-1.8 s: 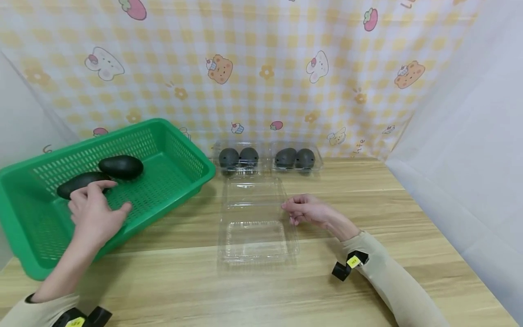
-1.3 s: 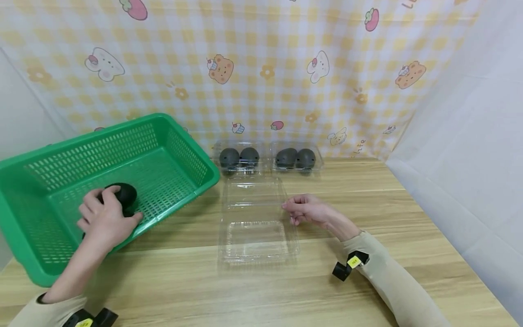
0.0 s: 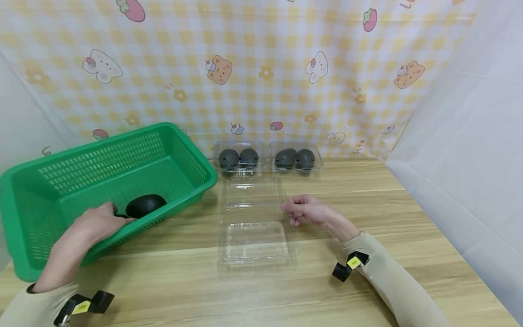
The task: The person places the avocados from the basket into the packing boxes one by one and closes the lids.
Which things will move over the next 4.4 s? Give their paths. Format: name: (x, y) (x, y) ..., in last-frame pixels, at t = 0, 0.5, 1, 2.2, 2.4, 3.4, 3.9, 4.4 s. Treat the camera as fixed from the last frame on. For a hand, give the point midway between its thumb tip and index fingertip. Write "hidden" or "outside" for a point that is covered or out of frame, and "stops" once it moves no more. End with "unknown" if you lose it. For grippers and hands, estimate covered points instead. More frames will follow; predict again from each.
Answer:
dark avocado: hidden (115, 219) (107, 202) (102, 176) (104, 174) (132, 170) (153, 170) (178, 170)

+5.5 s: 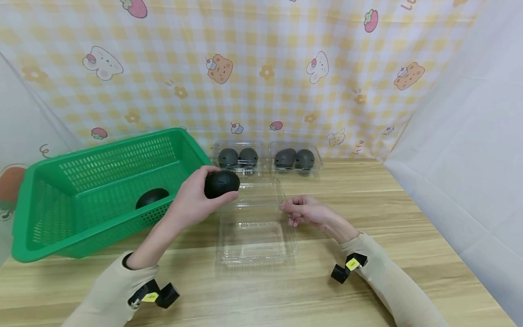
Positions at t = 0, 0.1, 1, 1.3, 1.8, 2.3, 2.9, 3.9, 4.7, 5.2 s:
dark avocado: (221, 184) (225, 187) (247, 203) (251, 205) (260, 213) (267, 221) (270, 226) (274, 236) stops
left hand: (225, 183) (228, 186) (250, 203) (253, 204) (263, 215) (268, 224) (272, 224) (271, 232) (266, 235) (264, 231)

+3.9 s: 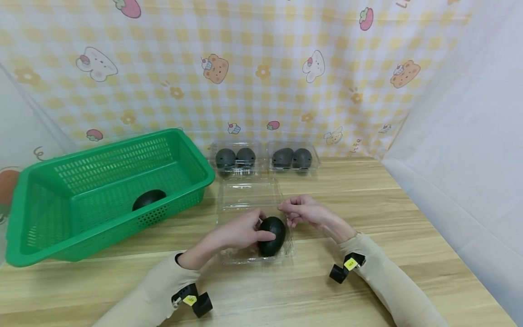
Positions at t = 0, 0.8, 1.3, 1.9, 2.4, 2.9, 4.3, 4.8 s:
left hand: (268, 232) (264, 235) (261, 232) (246, 209) (226, 196) (200, 183) (147, 189) unknown

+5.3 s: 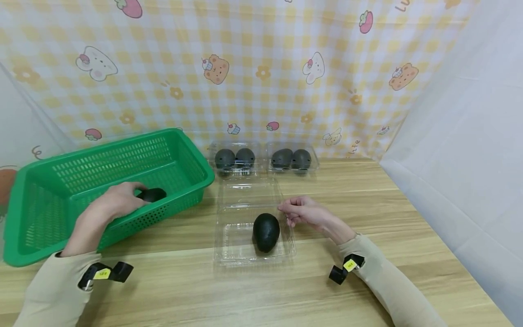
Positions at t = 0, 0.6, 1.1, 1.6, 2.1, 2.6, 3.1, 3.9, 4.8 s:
dark avocado: (150, 196) (153, 181) (163, 169) (181, 175) (200, 188) (220, 206) (234, 221) (245, 232) (244, 235)
left hand: (142, 195) (149, 177) (161, 167) (180, 174) (200, 186) (222, 207) (236, 222) (246, 233) (246, 237)

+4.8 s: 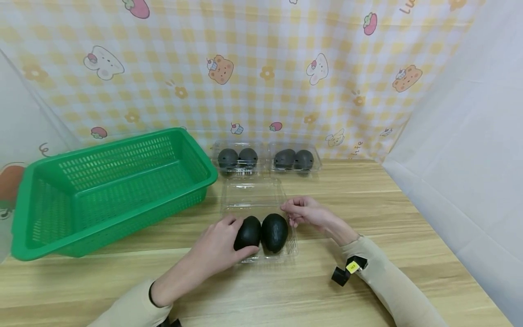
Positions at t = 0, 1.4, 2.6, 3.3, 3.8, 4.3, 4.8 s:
left hand: (248, 236) (218, 204) (221, 208) (221, 214) (221, 209) (222, 203) (220, 201)
right hand: (280, 212) (286, 203) (284, 209) (286, 215) (287, 211) (286, 204) (288, 199)

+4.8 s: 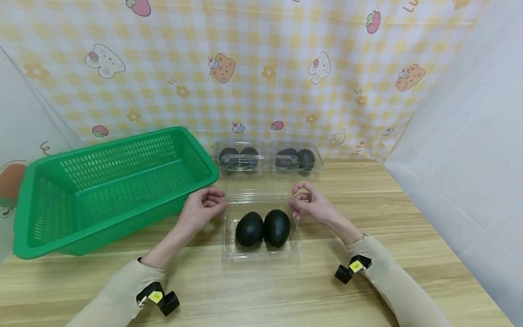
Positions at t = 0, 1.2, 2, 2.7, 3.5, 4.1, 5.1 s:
clear plastic clamshell box: (261, 219) (260, 221) (258, 218) (258, 210) (257, 204) (257, 200) (256, 198)
left hand: (222, 200) (219, 199) (219, 201) (220, 203) (221, 203) (224, 220) (224, 216)
right hand: (289, 199) (290, 197) (289, 199) (288, 197) (289, 200) (288, 215) (285, 212)

